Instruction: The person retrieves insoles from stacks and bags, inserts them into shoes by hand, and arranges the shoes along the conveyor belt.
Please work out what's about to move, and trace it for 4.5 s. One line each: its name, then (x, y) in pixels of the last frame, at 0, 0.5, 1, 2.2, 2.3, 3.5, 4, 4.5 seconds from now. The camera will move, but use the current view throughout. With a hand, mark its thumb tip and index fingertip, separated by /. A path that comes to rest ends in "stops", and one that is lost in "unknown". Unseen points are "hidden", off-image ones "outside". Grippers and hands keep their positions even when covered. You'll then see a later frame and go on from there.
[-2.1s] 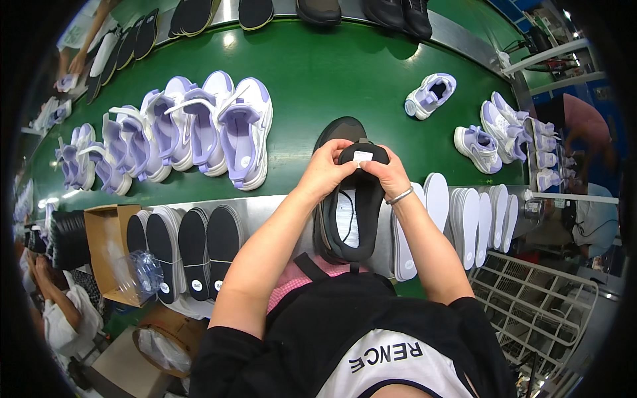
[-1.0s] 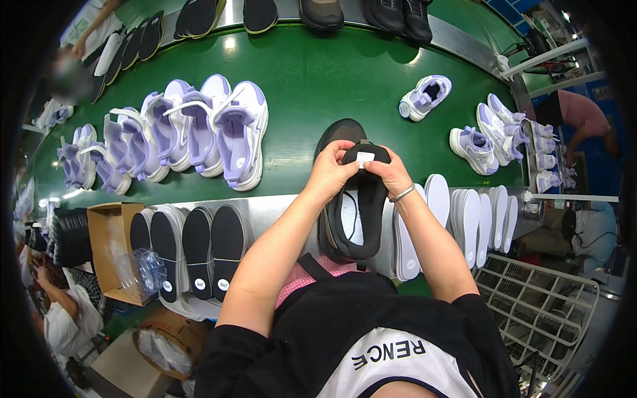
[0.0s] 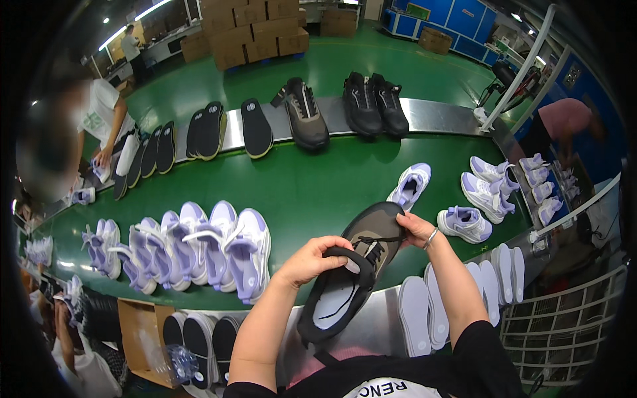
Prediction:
brown and black shoe: (353, 269) (368, 109) (340, 105) (340, 112) stops
black shoe: (389, 105) (389, 105) (389, 105) (395, 108) (396, 108) (419, 110) (413, 115) (413, 115)
black shoe: (361, 103) (361, 103) (361, 103) (361, 103) (361, 103) (361, 103) (361, 103) (381, 103)
left hand: (346, 263)/(352, 252) (312, 228)/(306, 215) (340, 291)/(335, 280) (337, 293)/(334, 284) (338, 293)/(334, 284) (333, 308)/(325, 299) stops
right hand: (396, 216)/(387, 215) (412, 136)/(400, 139) (344, 118)/(359, 134) (406, 121)/(402, 130) (406, 121)/(403, 130) (438, 131)/(435, 138) (394, 127)/(393, 146) (397, 134)/(399, 130)

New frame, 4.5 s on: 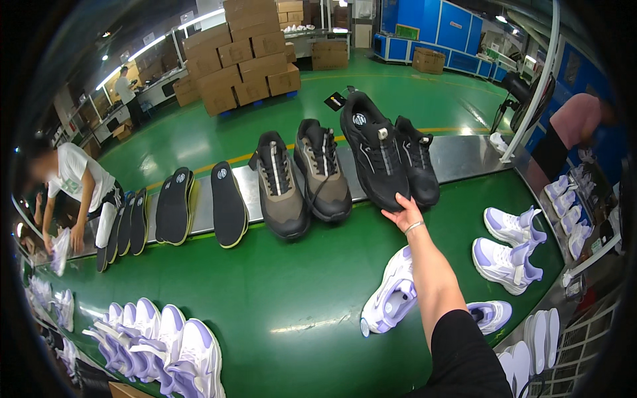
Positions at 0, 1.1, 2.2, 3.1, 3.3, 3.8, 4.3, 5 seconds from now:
black shoe: (374, 151) (391, 167) stops
white and lilac sneaker with round tag: (391, 294) (398, 300) (326, 343) (315, 337) (316, 336) (263, 333) (260, 345) (263, 349)
white and lilac sneaker: (488, 316) (488, 316) (376, 343) (357, 333) (357, 333) (306, 342) (301, 343) (299, 340)
white and lilac sneaker with open strap: (505, 265) (505, 265) (505, 265) (486, 255) (484, 261) (484, 265) (449, 255) outside
white and lilac sneaker with open strap: (514, 226) (514, 226) (514, 226) (499, 224) (499, 228) (499, 227) (482, 237) outside
left hand: outside outside (344, 386)/(349, 367) (358, 379)/(353, 360) (357, 378)/(353, 361) (311, 386)/(293, 371) (304, 385)/(294, 366) outside
right hand: (397, 196)/(399, 188) (401, 297)/(404, 272) (393, 366)/(384, 362) (514, 237)/(518, 227) (514, 246)/(515, 237) (510, 250)/(510, 243) (483, 265)/(487, 256) outside

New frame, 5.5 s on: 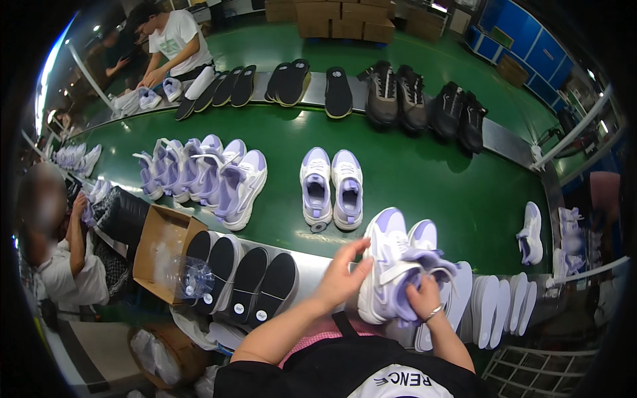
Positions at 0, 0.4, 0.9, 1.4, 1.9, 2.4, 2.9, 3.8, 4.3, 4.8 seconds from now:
brown and black shoe: (412, 99) (412, 99) (412, 99) (412, 99) (413, 99) (417, 102) (382, 113) (399, 159) stops
brown and black shoe with hang tag: (382, 94) (382, 94) (382, 94) (382, 94) (382, 94) (388, 100) (399, 138) (433, 158) stops
white and lilac sneaker with open strap: (385, 267) (449, 200) (490, 206) (475, 188) stops
white and lilac sneaker with open strap: (426, 259) (485, 186) (513, 198) (493, 190) stops
stack of black insoles with yellow edges: (290, 83) (290, 83) (290, 83) (290, 83) (295, 84) (296, 82) (299, 84) (304, 84) (314, 82) (314, 85)
left hand: (372, 266)/(369, 243) outside (313, 114)/(314, 101) (308, 124)/(306, 128) (291, 104)/(288, 110) (285, 96)/(284, 99) (340, 116)/(331, 121) (312, 105)/(303, 114) (319, 100)/(310, 101) (307, 105)/(307, 109)
right hand: (411, 285)/(413, 277) (474, 219)/(477, 211) (502, 218)/(507, 211) (480, 162)/(483, 160) (407, 65)/(420, 64) (412, 82)/(416, 82) (424, 126)/(414, 121) (432, 190)/(427, 187) stops

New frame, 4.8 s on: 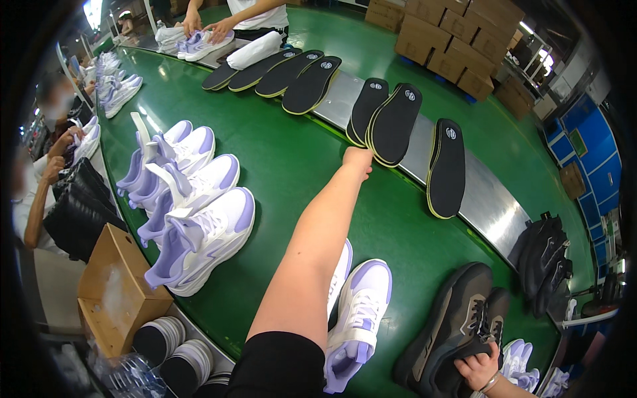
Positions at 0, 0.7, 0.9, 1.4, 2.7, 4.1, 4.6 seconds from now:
brown and black shoe: (450, 328) (443, 338) (460, 333) (455, 348) (437, 335) (427, 330) (430, 329)
brown and black shoe with hang tag: (495, 328) (476, 345) (478, 349) (469, 357) (461, 361) stops
left hand: (370, 149)/(366, 154) (385, 182)/(383, 182) (448, 291)/(442, 281) (458, 341)/(478, 326) (444, 327)/(452, 292) (446, 315)/(446, 286) (444, 314)/(444, 284)
right hand: (464, 370)/(457, 362) (463, 366)/(458, 356) (481, 371)/(501, 349) (491, 341)/(490, 335) (459, 320)/(458, 309) unknown

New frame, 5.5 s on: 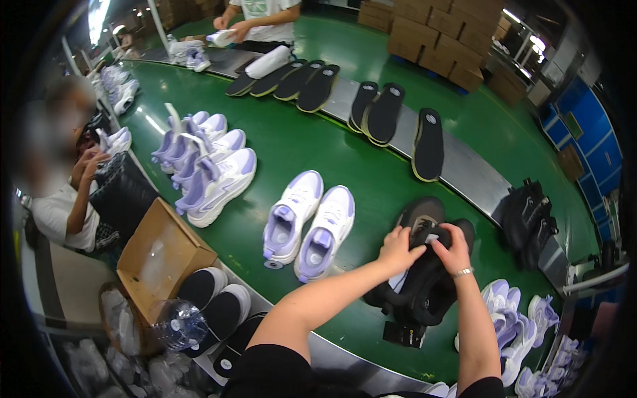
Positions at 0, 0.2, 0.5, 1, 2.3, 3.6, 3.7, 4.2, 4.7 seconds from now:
brown and black shoe: (406, 251) (407, 249) (408, 248) (408, 261) (479, 155) (507, 198) stops
brown and black shoe with hang tag: (441, 279) (441, 279) (447, 267) (450, 264) (446, 208) (488, 182) stops
white and lilac sneaker with open strap: (493, 306) (493, 306) (493, 306) (493, 306) (493, 306) (493, 306) (493, 306) (493, 306) (475, 314)
white and lilac sneaker with open strap: (510, 313) (510, 313) (510, 313) (510, 313) (510, 313) (510, 313) (510, 313) (510, 313) (493, 323)
left hand: (420, 250)/(405, 227) (409, 266)/(395, 233) (400, 277)/(386, 249) (389, 247)/(387, 237) (380, 274)/(378, 271) (370, 317)/(373, 307) (370, 316)/(374, 306) (418, 335)/(414, 317) (471, 333)/(491, 318)
right hand: (435, 243)/(443, 228) (447, 273)/(453, 264) (397, 317)/(414, 279) (416, 323)/(425, 297) (477, 190)/(481, 181) outside outside outside outside

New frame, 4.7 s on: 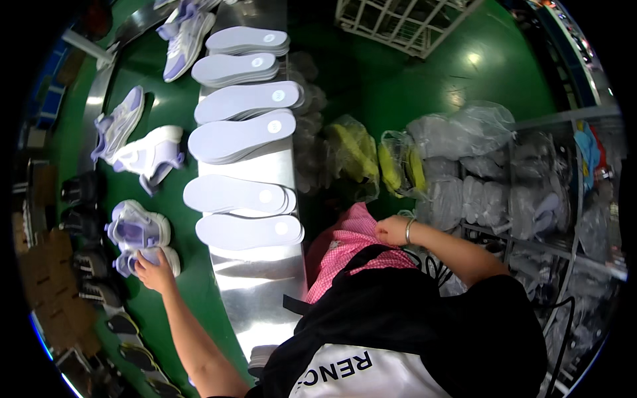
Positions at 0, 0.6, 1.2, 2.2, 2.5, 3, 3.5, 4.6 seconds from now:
white and lilac sneaker with open strap: (146, 263) (152, 288) (171, 300) (177, 296) (183, 296) hidden hidden hidden
white and lilac sneaker with open strap: (138, 226) (146, 248) (161, 257) stops
left hand: (156, 250)/(135, 251) (162, 270)/(153, 273) (180, 274)/(172, 278) (181, 280)/(165, 274) (175, 291)/(156, 291) (399, 199)/(397, 193) (392, 158)/(388, 145) (388, 176)/(382, 171)
right hand: (378, 237)/(382, 237) (394, 231)/(395, 231) (305, 302)/(304, 298) (293, 264)/(288, 257) (391, 227)/(390, 224) (413, 194)/(411, 194) (416, 147)/(420, 136) (422, 124)/(420, 115)

